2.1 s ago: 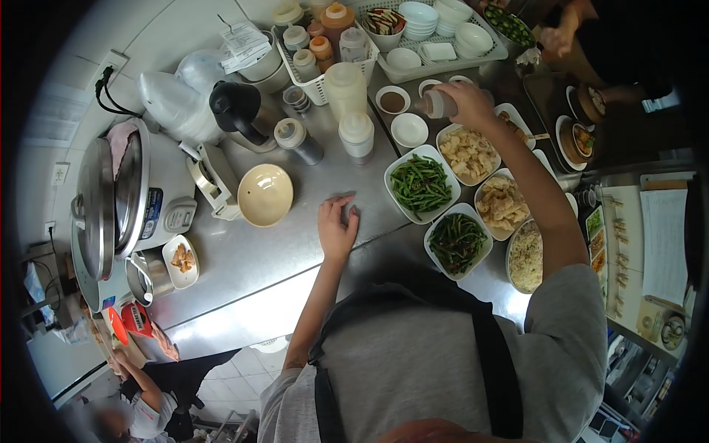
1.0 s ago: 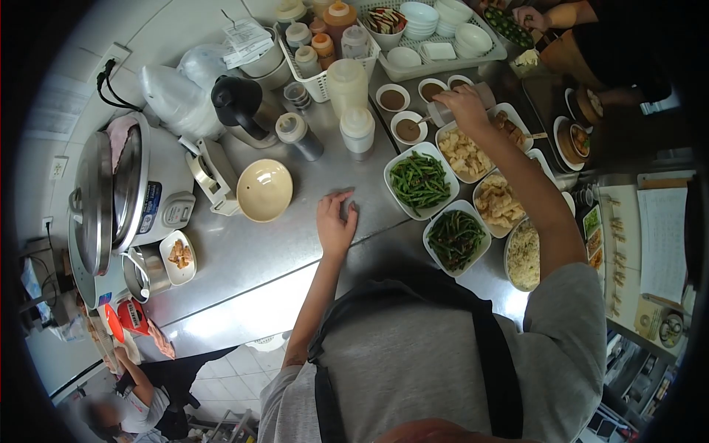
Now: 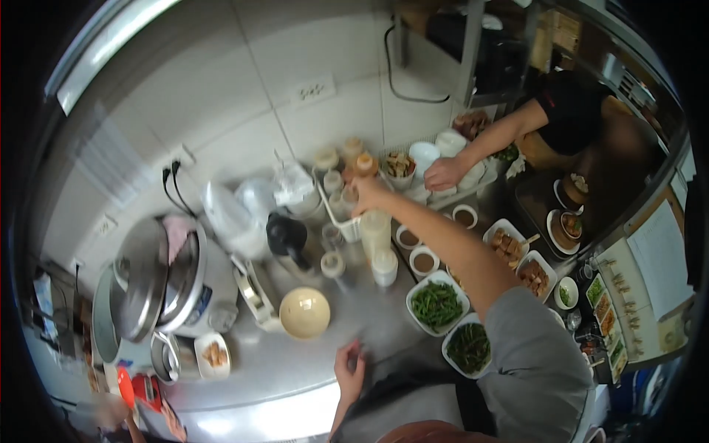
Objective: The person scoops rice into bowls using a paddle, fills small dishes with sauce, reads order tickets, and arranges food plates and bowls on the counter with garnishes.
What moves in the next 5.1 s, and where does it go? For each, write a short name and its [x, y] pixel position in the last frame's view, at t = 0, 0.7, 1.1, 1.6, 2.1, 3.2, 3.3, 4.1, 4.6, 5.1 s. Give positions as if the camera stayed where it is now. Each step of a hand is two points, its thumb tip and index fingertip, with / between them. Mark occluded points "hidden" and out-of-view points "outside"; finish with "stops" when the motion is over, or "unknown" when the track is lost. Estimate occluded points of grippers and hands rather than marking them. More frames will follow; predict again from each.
printed order ticket: hidden [487, 19] [540, 102] outside hidden hidden hidden hidden hidden hidden
printed order ticket: hidden hidden [506, 98] [256, 328] [238, 434] hidden hidden hidden hidden hidden
printed order ticket: hidden hidden [469, 150] [206, 334] [194, 436] hidden hidden hidden hidden hidden
left hand: [362, 355]/[357, 344] [362, 307]/[371, 303] [429, 251]/[440, 227] [246, 327]/[252, 296] [238, 433]/[231, 418] outside outside unknown
right hand: [356, 215]/[353, 186] [504, 16]/[504, 12] [499, 146]/[503, 130] outside [200, 18]/outside unknown

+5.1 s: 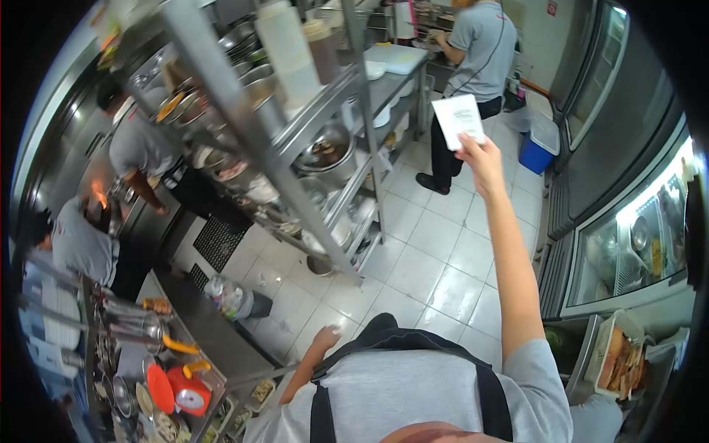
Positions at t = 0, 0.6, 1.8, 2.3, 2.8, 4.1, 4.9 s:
printed order ticket: [459, 121] [395, 4] hidden hidden hidden hidden hidden
left hand: [340, 337]/[340, 329] [382, 212]/[382, 212] [415, 208]/[411, 211] [441, 275]/[431, 276] [434, 384]/[432, 383] outside unknown
right hand: [463, 136]/[460, 133] [403, 8]/[406, 12] outside/[405, 0] [491, 11]/[488, 1] [343, 217]/[338, 209] outside outside

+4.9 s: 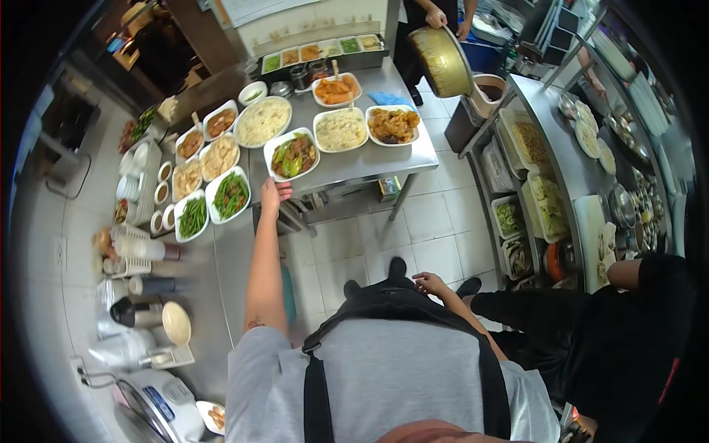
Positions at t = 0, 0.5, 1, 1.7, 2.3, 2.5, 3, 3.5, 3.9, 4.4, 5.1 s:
white dish of beef and green vegetables: [292, 155] [272, 212] [237, 346] [220, 354] stops
white dish of glazed fried meat: [393, 125] [393, 125] [393, 125] [393, 125] [399, 141] [331, 162] [216, 296] [208, 299] stops
large round bowl of fried rice: [587, 140] [587, 140] [587, 140] [587, 140] [587, 140] [587, 140] [587, 140] [587, 140] [587, 140] [586, 137] [513, 117]
left hand: [271, 176]/[280, 180] [263, 236]/[274, 235] [252, 359]/[253, 353] [371, 155]/[378, 156] [372, 156]/[379, 157] [305, 191]/[314, 186] [229, 313]/[234, 308] [257, 219]/[268, 216] [395, 152]/[391, 153] [452, 145]/[452, 150] [321, 148]/[312, 145]
right hand: [418, 280]/[413, 277] [428, 228]/[423, 228] [383, 235]/[381, 237] [401, 213]/[395, 214] [415, 228]/[410, 227] [394, 208]/[390, 213] [382, 117]/[379, 121] [456, 107]/[451, 104] [566, 140]/[562, 140] [580, 140]/[581, 141] [530, 143]/[524, 140]

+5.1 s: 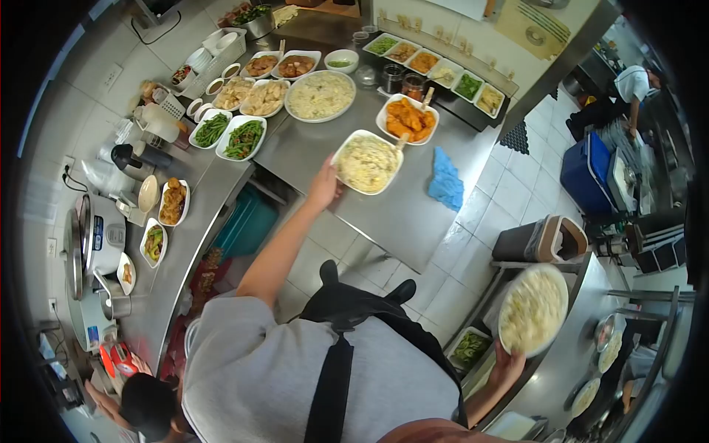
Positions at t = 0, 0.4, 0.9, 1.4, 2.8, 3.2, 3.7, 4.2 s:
large round bowl of fried rice: [533, 310] [300, 176] [278, 160] [292, 156] stops
white rice paddle: hidden hidden hidden hidden [81, 278] [222, 127] [290, 148] [294, 127]
left hand: [332, 167]/[333, 156] [275, 180]/[283, 174] [259, 188]/[260, 176] [212, 196]/[222, 200] [100, 288]/[96, 292] [205, 178]/[210, 170] [241, 181]/[250, 178] [244, 176]/[254, 175]
right hand: [517, 348]/[520, 336] [330, 216]/[332, 206] [299, 182]/[306, 177] [314, 183]/[318, 174] [212, 214]/[209, 212] [209, 160]/[216, 146] [324, 141]/[299, 135] [317, 127]/[308, 121]

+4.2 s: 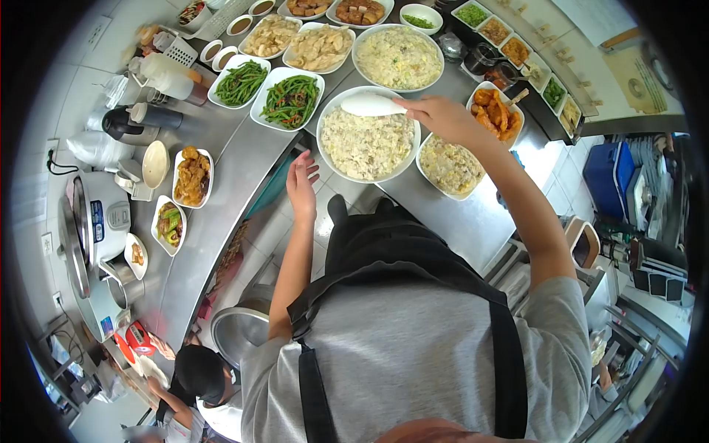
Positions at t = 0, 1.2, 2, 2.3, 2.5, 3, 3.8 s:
white rice paddle: [379, 105] [380, 96] [379, 102] [386, 110] [391, 109] [398, 137] [366, 171]
left hand: [300, 158]/[309, 153] [319, 146]/[316, 132] [325, 139]/[324, 130] [316, 130]/[315, 124] [309, 141]/[311, 144] [326, 151]/[325, 147] [302, 144]/[314, 145]
right hand: [413, 114]/[398, 101] [410, 108]/[399, 94] [413, 117]/[400, 100] [412, 126]/[406, 112] [416, 128]/[413, 115] [398, 167]/[406, 153] [403, 176]/[398, 174]

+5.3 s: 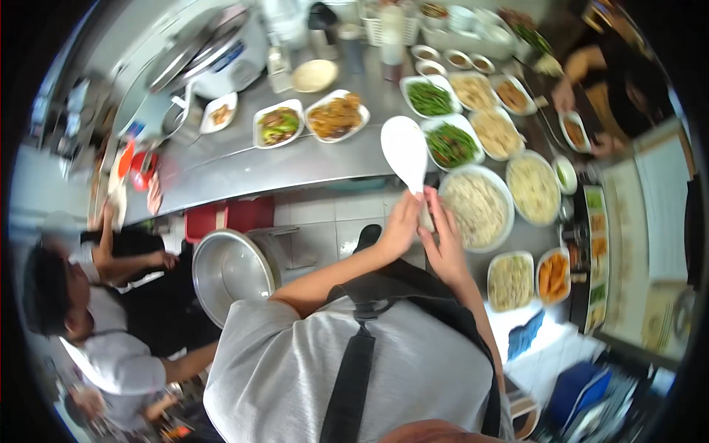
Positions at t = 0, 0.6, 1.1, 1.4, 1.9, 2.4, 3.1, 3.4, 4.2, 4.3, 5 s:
large round bowl of fried rice: [474, 208] [474, 208] [474, 208] [476, 208] [458, 212] [461, 214] [452, 212] [468, 213] [476, 206] stops
white rice paddle: [408, 164] [175, 109] hidden hidden hidden hidden hidden hidden hidden hidden hidden
blue cloth: [525, 334] [525, 334] [531, 326] [497, 336] [480, 248] [483, 179] [483, 245] [439, 259] [518, 327] stops
left hand: [411, 189]/[426, 188] [167, 109]/[170, 111] [403, 177]/[413, 175] [442, 203]/[448, 194] [444, 176]/[452, 174] [463, 176]/[465, 179] [429, 181]/[434, 180] [437, 212]/[440, 214] [459, 136]/[453, 143] [485, 90]/[483, 94] [520, 71]/[526, 70]
right hand: [427, 230]/[438, 194] [515, 206]/[527, 194] [523, 333]/[535, 335] [500, 333]/[502, 343] [485, 250]/[481, 252] [491, 189]/[484, 181] [488, 244]/[488, 235] [459, 254]/[465, 242] [524, 339]/[539, 344] [526, 341]/[542, 345] [542, 331]/[558, 332]

